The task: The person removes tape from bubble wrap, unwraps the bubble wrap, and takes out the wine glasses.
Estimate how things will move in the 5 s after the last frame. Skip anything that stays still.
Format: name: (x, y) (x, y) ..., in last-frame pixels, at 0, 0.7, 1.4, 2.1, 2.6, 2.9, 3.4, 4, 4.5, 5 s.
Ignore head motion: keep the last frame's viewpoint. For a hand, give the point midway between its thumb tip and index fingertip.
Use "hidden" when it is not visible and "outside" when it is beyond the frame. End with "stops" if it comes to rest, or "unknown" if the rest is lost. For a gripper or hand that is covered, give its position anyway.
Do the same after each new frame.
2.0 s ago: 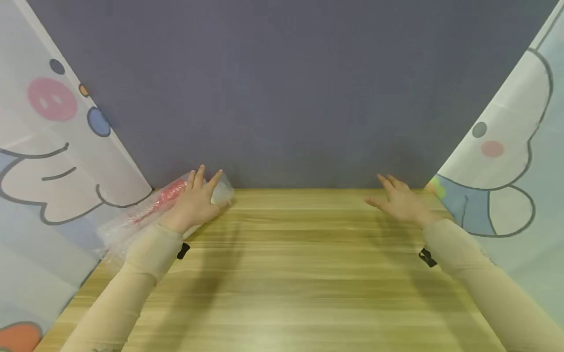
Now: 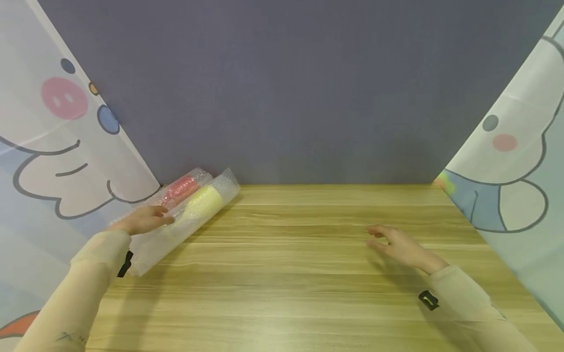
yellow wine glass: (197, 208) (197, 208) (200, 209) (220, 212) (233, 213) (243, 215) (250, 217) (250, 218) (251, 218) (255, 219)
clear bubble wrap sheet: (182, 223) (184, 223) (189, 225) (207, 230) (224, 235) (236, 237) (246, 240) stops
left hand: (164, 216) (166, 217) (170, 217) (189, 223) (209, 230) (222, 233) (230, 237) (235, 212) (237, 215) (243, 215)
right hand: (371, 238) (358, 238) (351, 237) (349, 237) (345, 242) (342, 243) (336, 242) (280, 223) (259, 226) (262, 226)

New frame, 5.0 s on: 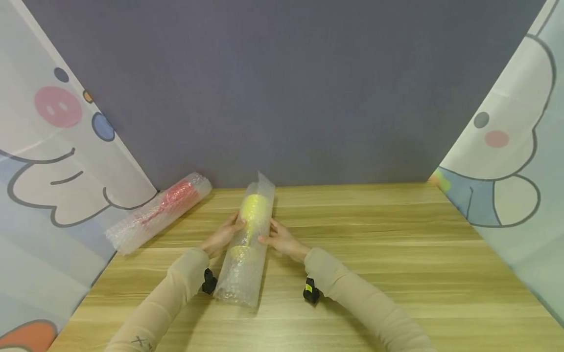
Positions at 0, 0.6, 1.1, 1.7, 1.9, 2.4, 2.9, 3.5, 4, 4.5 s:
yellow wine glass: (252, 221) (264, 221) (282, 226) (299, 230) (304, 229) (310, 232) (310, 233) (308, 229) stops
clear bubble wrap sheet: (247, 242) (259, 244) (281, 251) (301, 255) (308, 255) (315, 259) (315, 260) (314, 253) stops
left hand: (240, 217) (254, 219) (274, 224) (290, 227) (296, 227) (299, 231) (305, 228) (310, 229) (310, 227) (311, 224)
right hand: (260, 228) (271, 229) (294, 231) (312, 234) (319, 235) (327, 237) (330, 235) (323, 232) unknown

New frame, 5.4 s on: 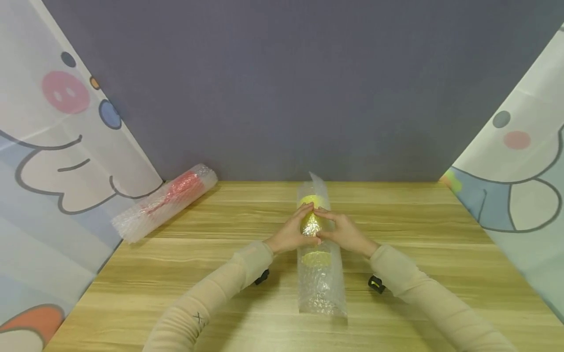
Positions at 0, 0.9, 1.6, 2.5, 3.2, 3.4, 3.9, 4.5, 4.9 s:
right hand: (315, 226) (320, 236) (321, 240) (322, 236) (315, 241) (318, 240) (318, 240) (316, 237) (318, 234)

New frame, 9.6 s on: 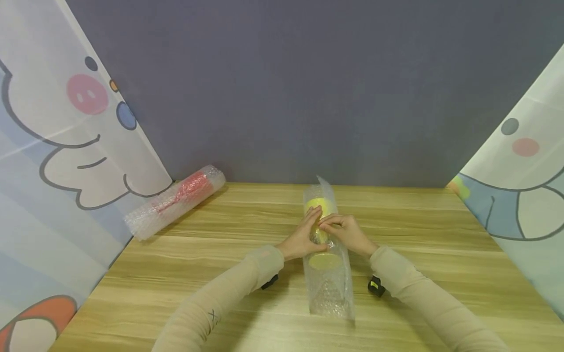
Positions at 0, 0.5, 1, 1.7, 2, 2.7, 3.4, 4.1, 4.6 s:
clear bubble wrap sheet: (326, 250) (326, 250) (327, 250) (326, 250) (329, 251) (339, 254) (340, 255) hidden hidden
right hand: (319, 229) (324, 226) (327, 223) (332, 220) (341, 220) (364, 229) (382, 237) (394, 228) (356, 235)

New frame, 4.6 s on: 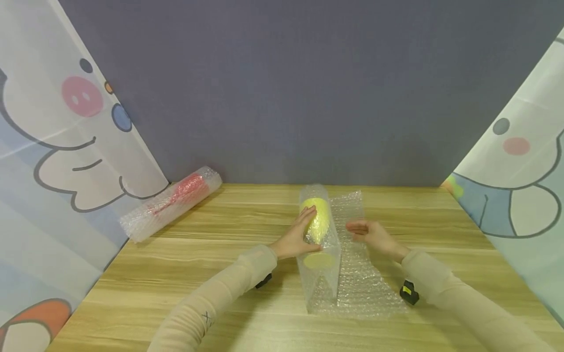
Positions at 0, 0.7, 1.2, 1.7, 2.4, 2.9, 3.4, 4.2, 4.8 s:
yellow wine glass: hidden (314, 225) (315, 225) (315, 221) (306, 224) (302, 225) (300, 225) (292, 225) (289, 225)
clear bubble wrap sheet: hidden (334, 254) (335, 254) (335, 255) (328, 255) (325, 255) (324, 255) (321, 255) (313, 254)
right hand: (352, 235) (351, 245) stops

